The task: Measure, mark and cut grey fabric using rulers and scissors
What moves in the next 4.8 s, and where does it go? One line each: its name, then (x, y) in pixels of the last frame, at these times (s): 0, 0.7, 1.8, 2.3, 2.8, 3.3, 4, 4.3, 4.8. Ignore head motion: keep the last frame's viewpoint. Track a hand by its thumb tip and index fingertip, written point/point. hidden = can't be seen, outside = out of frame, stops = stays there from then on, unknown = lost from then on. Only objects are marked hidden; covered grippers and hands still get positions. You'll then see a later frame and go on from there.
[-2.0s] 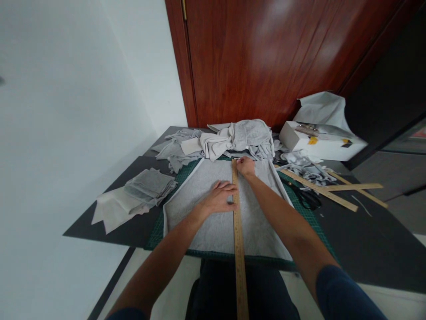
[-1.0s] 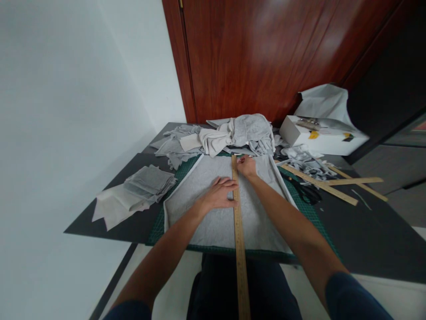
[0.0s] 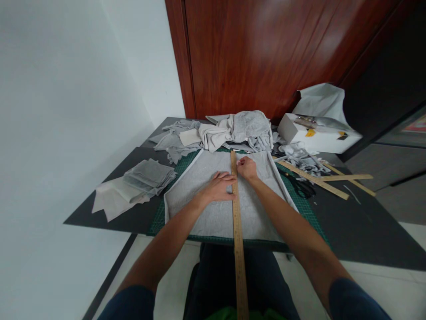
pink tailor's chalk: (238, 163) (239, 173) (242, 189) (243, 195) (245, 207) (245, 211) (246, 218) (249, 228) (251, 231)
left hand: (235, 198)/(238, 183) (235, 197)/(237, 181) (236, 196)/(239, 181) (237, 202)/(239, 181) (237, 202)/(240, 184) (237, 210)/(241, 187) stops
right hand: (239, 162)/(238, 163) (240, 172)/(240, 172) (242, 187)/(242, 187) (242, 192)/(242, 192) (245, 203)/(245, 202) (244, 205)/(244, 205) (244, 212)/(244, 212) (247, 223)/(245, 223) (251, 225)/(248, 224)

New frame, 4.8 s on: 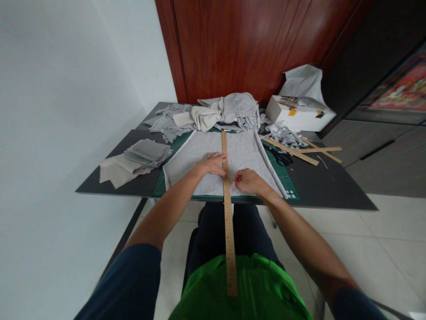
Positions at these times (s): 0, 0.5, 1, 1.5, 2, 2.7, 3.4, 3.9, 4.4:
long wooden ruler: (228, 197) (228, 197) (228, 197) (228, 197) (228, 197) (228, 197) (225, 195) (241, 189) (257, 183)
pink tailor's chalk: (234, 185) (233, 193) (237, 165) (230, 159) (257, 148) (274, 142) stops
left hand: (227, 179)/(229, 160) (226, 179)/(228, 159) (226, 177)/(228, 161) (221, 163)/(226, 163) (219, 162)/(226, 162) (220, 163)/(227, 162) (216, 159)/(221, 160) (214, 162)/(221, 159) (225, 154)/(228, 147)
right hand: (236, 186)/(234, 186) (234, 194)/(232, 194) (238, 166)/(238, 166) (230, 158)/(231, 158) (257, 147)/(258, 151) (275, 144)/(276, 146) (226, 162)/(227, 161) unknown

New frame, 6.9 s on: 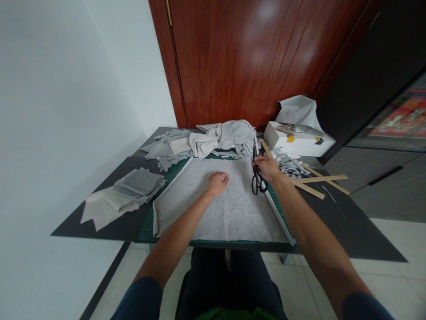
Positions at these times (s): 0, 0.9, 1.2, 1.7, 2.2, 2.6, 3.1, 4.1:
black scissors: (257, 172) (226, 180) (224, 181) (229, 181) (239, 167) (239, 164) (248, 155) (239, 168)
large grey fabric piece: (222, 200) (222, 200) (222, 200) (222, 200) (221, 200) (222, 201) (223, 194) (227, 174)
left hand: (228, 178)/(231, 180) (226, 172)/(228, 173) (224, 173)/(228, 172) (231, 173)/(233, 174) (213, 170)/(214, 166) (211, 169)/(213, 171) (212, 165)/(212, 162) (229, 189)/(228, 177)
right hand: (251, 158)/(253, 163) (231, 182)/(231, 177) (228, 196)/(231, 191) (223, 194)/(228, 194) (244, 180)/(245, 175) (245, 177)/(246, 172) (250, 172)/(250, 168) (233, 175)/(234, 182)

